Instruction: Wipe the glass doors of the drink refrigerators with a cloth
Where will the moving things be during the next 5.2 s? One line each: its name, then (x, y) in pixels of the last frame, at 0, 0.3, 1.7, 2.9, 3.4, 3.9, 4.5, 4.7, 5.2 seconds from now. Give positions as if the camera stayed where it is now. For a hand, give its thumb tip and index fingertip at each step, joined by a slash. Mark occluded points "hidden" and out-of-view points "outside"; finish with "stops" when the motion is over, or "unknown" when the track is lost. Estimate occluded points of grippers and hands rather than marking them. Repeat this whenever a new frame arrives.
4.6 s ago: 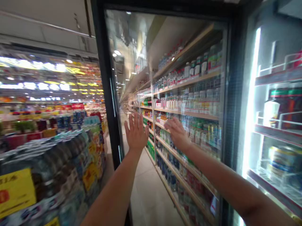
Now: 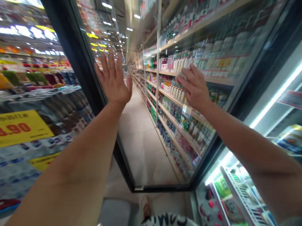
glass refrigerator door: (168, 88) (168, 86) (171, 85) (181, 90) (178, 89) (174, 90) (173, 89) (171, 86) (171, 85)
stained whitish cleaning cloth: (183, 77) (184, 70) (146, 77) (145, 74) (151, 92) (175, 77) (208, 75) (198, 79) (202, 59)
right hand: (190, 79)/(183, 71) (183, 82)/(176, 71) (154, 80)/(141, 74) (153, 79)/(140, 73) (161, 95)/(149, 92) (179, 88)/(169, 80) (205, 85)/(202, 72) (200, 86)/(193, 77) (193, 75)/(187, 61)

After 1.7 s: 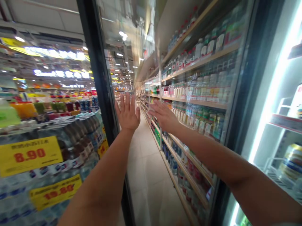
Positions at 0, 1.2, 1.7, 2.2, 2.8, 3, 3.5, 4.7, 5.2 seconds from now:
glass refrigerator door: (172, 113) (180, 117) (179, 116) (175, 116) (174, 116) (172, 114) (172, 113) (161, 118) (162, 117)
stained whitish cleaning cloth: (153, 109) (153, 107) (157, 119) (175, 108) (199, 105) (193, 108) (192, 96) (169, 101) (150, 105)
left hand: (140, 108)/(134, 95) (140, 108)/(135, 96) (140, 108)/(135, 95) (140, 108)/(134, 95) (140, 108)/(135, 95) (140, 108)/(135, 95) (140, 107)/(134, 94) (138, 94)/(134, 84) (141, 95)/(137, 85)
right hand: (159, 110)/(149, 107) (158, 110)/(149, 107) (165, 121)/(155, 119) (178, 115)/(170, 110) (199, 112)/(194, 104) (195, 113)/(188, 107) (188, 106)/(182, 97) (168, 110)/(161, 102) (156, 107)/(149, 101)

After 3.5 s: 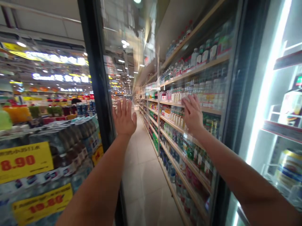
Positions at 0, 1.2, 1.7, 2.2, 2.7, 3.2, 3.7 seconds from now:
glass refrigerator door: (168, 119) (157, 124) (157, 122) (154, 118) stops
stained whitish cleaning cloth: (186, 102) (164, 107) (147, 111) (155, 102) (161, 94) (156, 97) (155, 109)
left hand: (136, 113)/(130, 101) (134, 100)/(131, 90) (137, 100)/(134, 91) stops
right hand: (182, 112)/(176, 104) (164, 116)/(157, 108) (152, 113)/(145, 107) (157, 108)/(151, 103) (159, 102)/(154, 95) (157, 104)/(151, 98) (157, 114)/(151, 108)

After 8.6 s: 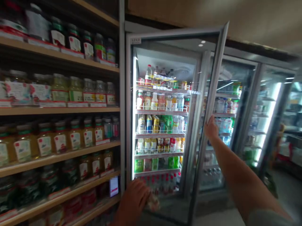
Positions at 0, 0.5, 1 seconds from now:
glass refrigerator door: (168, 132) (165, 125) (162, 119)
stained whitish cleaning cloth: (152, 201) (154, 167) (119, 181)
left hand: (149, 192)/(151, 191) (152, 165)/(152, 167) (114, 178)/(116, 179)

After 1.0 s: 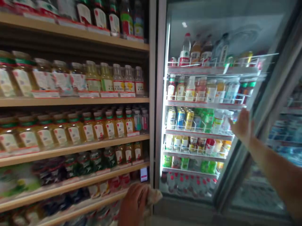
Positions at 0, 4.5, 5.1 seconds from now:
glass refrigerator door: (205, 113) (161, 123) (161, 123)

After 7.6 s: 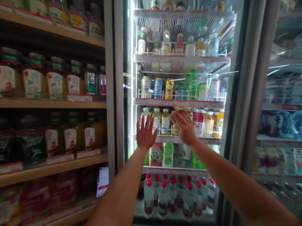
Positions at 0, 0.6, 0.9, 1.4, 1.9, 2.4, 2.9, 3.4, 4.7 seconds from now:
stained whitish cleaning cloth: (178, 117) (174, 118) (167, 126) (177, 113) (177, 122) (167, 138) (171, 132) (174, 126) (182, 123)
right hand: (177, 126)/(171, 116) (174, 122)/(168, 115) (173, 131)/(163, 124) (178, 124)/(171, 116) (179, 130)/(174, 121) (173, 139)/(165, 134) (174, 138)/(165, 134) (176, 136)/(169, 130) (183, 133)/(176, 126)

